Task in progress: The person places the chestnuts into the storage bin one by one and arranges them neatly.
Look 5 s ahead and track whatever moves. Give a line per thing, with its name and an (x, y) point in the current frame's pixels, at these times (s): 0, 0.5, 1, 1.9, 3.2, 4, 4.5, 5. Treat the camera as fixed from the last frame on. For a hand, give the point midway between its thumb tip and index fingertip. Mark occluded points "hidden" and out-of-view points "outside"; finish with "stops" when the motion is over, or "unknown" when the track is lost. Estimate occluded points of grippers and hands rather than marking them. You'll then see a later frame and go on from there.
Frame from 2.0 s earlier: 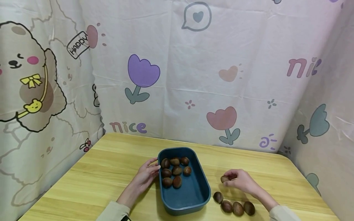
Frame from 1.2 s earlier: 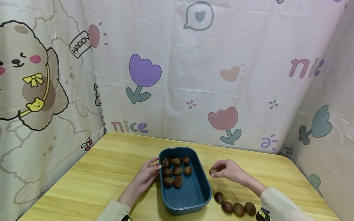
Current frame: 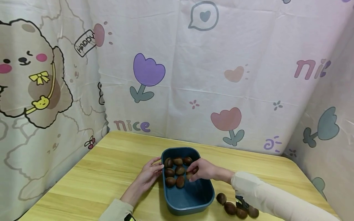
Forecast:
brown chestnut: (231, 208) (231, 208) (231, 208) (231, 208) (230, 207) (231, 202) (225, 184) (217, 169)
right hand: (184, 179) (183, 179) (184, 180) (198, 170) (226, 209) (227, 207) (221, 186) (213, 172)

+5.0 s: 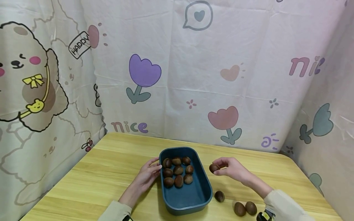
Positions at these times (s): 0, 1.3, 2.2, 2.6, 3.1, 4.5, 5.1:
brown chestnut: (214, 168) (175, 183) (169, 191) stops
right hand: (210, 171) (170, 185) (166, 194) (165, 193) (171, 177) (214, 193) (216, 199)

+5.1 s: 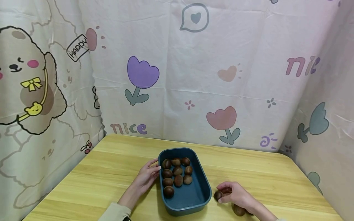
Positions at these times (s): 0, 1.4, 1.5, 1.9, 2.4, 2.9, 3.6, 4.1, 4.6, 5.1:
dark brown chestnut: (218, 196) (217, 186) (217, 184) (215, 176) (207, 168) (197, 171) (184, 183) (180, 189) stops
right hand: (215, 198) (214, 190) (214, 188) (211, 179) (202, 171) (192, 174) (180, 187) (175, 192) (174, 193) (177, 181)

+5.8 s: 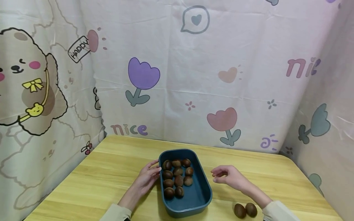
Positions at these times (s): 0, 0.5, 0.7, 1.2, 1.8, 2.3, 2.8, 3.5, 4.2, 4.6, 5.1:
brown chestnut: (251, 210) (251, 210) (251, 210) (251, 209) (251, 208) (245, 199) (231, 184) (212, 173) (189, 181) (186, 185) (186, 187)
right hand: (209, 178) (235, 191) (240, 198) (249, 207) (247, 212) (242, 203) (226, 188) (206, 176) (186, 184) (182, 189) (181, 190)

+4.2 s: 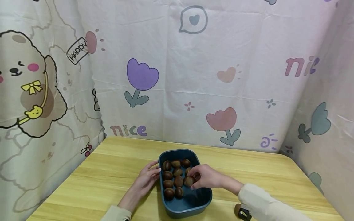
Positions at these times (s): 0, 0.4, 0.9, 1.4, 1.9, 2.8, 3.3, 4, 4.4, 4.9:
brown chestnut: (189, 182) (186, 186) stops
brown chestnut: (238, 210) (238, 210) (238, 210) (238, 210) (238, 210) (238, 210) (238, 210) (239, 209) (233, 202) (225, 193)
right hand: (186, 185) (182, 189) (181, 191) (182, 191) (186, 180) (224, 196) (237, 211) (236, 214) (230, 208) (220, 197)

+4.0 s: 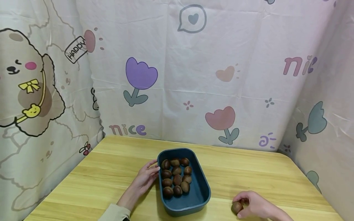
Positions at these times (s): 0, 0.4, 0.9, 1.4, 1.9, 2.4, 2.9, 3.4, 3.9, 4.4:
brown chestnut: (237, 207) (232, 201) (223, 191) (216, 182) (209, 179) (201, 179) (185, 186) (172, 199) (170, 202) (171, 204)
right hand: (234, 212) (229, 206) (219, 196) (211, 185) (204, 184) (196, 183) (180, 193) (167, 205) (166, 208) (172, 204)

